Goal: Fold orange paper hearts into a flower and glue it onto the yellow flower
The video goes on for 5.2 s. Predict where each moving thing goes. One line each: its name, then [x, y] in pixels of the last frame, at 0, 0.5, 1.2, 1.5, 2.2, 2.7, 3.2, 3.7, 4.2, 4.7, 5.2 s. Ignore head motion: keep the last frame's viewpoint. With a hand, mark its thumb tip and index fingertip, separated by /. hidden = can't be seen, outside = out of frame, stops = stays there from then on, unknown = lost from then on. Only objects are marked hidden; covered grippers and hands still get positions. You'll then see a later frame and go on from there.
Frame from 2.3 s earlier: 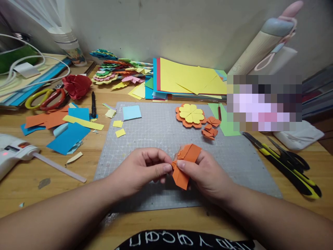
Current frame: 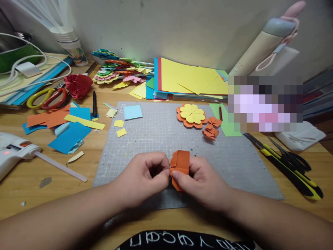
orange paper heart, partly folded: [180, 169] [181, 165] [180, 165] [180, 164] [177, 166] [180, 164] [172, 160] [171, 165] [175, 183] [174, 177] [177, 161]
left hand: [172, 174]/[165, 179] [170, 165]/[166, 171] [176, 167]/[167, 171] [174, 160]/[165, 174] [179, 166]/[166, 178] [168, 161]/[169, 155] [168, 156]/[166, 159] [169, 160]/[166, 166] [170, 177]/[167, 181] [170, 168]/[159, 181] [170, 158]/[166, 171]
right hand: [172, 173]/[178, 182] [171, 167]/[177, 178] [170, 168]/[170, 174] [172, 165]/[173, 174] [169, 168]/[171, 176] [179, 167]/[187, 183] [180, 153]/[179, 154] [174, 162]/[177, 168] [178, 176]/[183, 179] [172, 169]/[173, 167] [170, 162]/[171, 174]

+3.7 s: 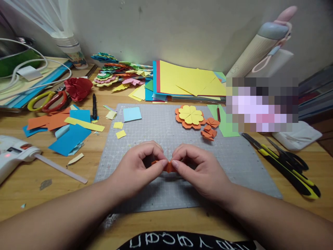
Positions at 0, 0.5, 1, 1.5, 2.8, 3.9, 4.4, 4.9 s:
orange paper heart, partly folded: [170, 166] [174, 183] [172, 177] [175, 162] [173, 174] [174, 160] [176, 161] [180, 157]
left hand: [168, 161]/[165, 167] [169, 177]/[166, 182] [169, 169]/[158, 182] [168, 159]/[164, 172] [168, 165]/[157, 179] [168, 161]/[162, 165] [169, 157]/[167, 162] [164, 158]/[165, 158]
right hand: [172, 162]/[176, 169] [176, 176]/[181, 180] [170, 169]/[172, 168] [168, 163]/[170, 175] [168, 169]/[170, 181] [173, 157]/[173, 153] [172, 159]/[175, 163] [176, 157]/[182, 163]

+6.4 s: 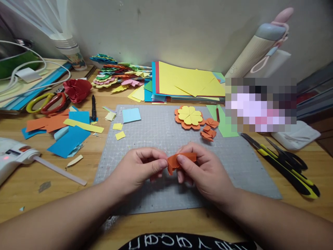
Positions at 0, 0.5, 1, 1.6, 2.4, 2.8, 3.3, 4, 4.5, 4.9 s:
orange paper heart, partly folded: [180, 162] [180, 163] [178, 165] [176, 168] [179, 166] [178, 172] [177, 183] [174, 166] [171, 174] [172, 185]
left hand: [170, 160]/[167, 165] [174, 165]/[166, 170] [170, 161]/[164, 168] [171, 163]/[164, 172] [175, 168]/[167, 172] [175, 169]/[165, 176] [174, 182]/[158, 197] [170, 164]/[165, 168] [166, 162]/[161, 175] [170, 175]/[166, 187]
right hand: [177, 155]/[179, 163] [176, 158]/[178, 166] [173, 162]/[176, 169] [172, 164]/[176, 172] [173, 163]/[177, 170] [171, 166]/[179, 175] [171, 179]/[178, 182] [172, 163]/[178, 169] [170, 171]/[178, 178] [176, 173]/[178, 180]

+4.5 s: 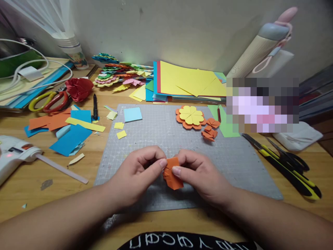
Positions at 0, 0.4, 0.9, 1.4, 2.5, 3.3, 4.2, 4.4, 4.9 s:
orange paper heart, partly folded: [173, 173] [173, 184] [174, 191] [172, 165] [171, 171] [172, 162] [175, 167] [175, 167] [178, 173]
left hand: [167, 161]/[163, 173] [171, 174]/[167, 186] [171, 180]/[165, 196] [165, 156]/[161, 169] [173, 167]/[168, 168] [173, 168]/[161, 169] [170, 168]/[168, 169] [169, 167]/[166, 171] [169, 169]/[166, 175]
right hand: [171, 170]/[179, 177] [177, 173]/[179, 180] [185, 180]/[190, 186] [171, 167]/[173, 172] [171, 172]/[179, 176] [172, 161]/[175, 165] [174, 165]/[178, 172] [174, 165]/[178, 173] [175, 172]/[181, 183]

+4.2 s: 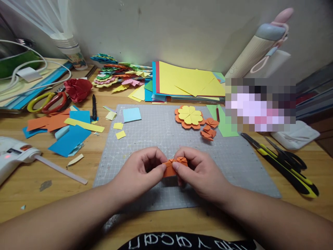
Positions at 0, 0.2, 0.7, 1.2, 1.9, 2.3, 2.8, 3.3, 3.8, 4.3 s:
orange paper heart, partly folded: [174, 167] [174, 167] [176, 173] [177, 167] [175, 162] [170, 158] [166, 158] [168, 161] [167, 163] [169, 170]
left hand: [169, 167]/[167, 169] [168, 167]/[165, 170] [168, 168]/[165, 174] [172, 162]/[165, 172] [168, 165]/[162, 170] [168, 159]/[163, 167] [173, 164]/[168, 169] [171, 161]/[163, 168] [172, 161]/[163, 170] [175, 169]/[163, 176]
right hand: [173, 164]/[177, 171] [173, 165]/[177, 173] [174, 171]/[180, 183] [171, 163]/[176, 171] [168, 166]/[173, 168] [168, 171]/[172, 167] [169, 162]/[173, 166] [169, 162]/[178, 167] [171, 164]/[176, 172] [174, 171]/[182, 181]

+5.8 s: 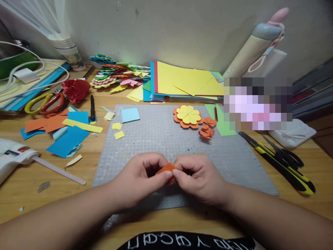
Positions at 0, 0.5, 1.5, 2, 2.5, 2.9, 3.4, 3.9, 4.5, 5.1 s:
orange paper heart, partly folded: [167, 173] [171, 175] [169, 187] [169, 187] [170, 182] [175, 166] [163, 149] [166, 164] [169, 164] [161, 149]
left hand: [174, 173]/[167, 182] [171, 172]/[159, 184] [162, 181]/[156, 186] [161, 181]/[154, 186] [156, 175]/[149, 179] [161, 168]/[171, 159] [166, 155]/[159, 156] [167, 158]/[162, 160] [168, 160]/[164, 163] [163, 147]/[159, 152]
right hand: [172, 172]/[185, 185] [168, 173]/[179, 180] [166, 184]/[179, 197] [167, 187]/[181, 196] [174, 177]/[189, 189] [169, 163]/[175, 175] [172, 151]/[172, 149] [165, 164]/[170, 162] [164, 166]/[169, 177] [208, 139]/[207, 140]

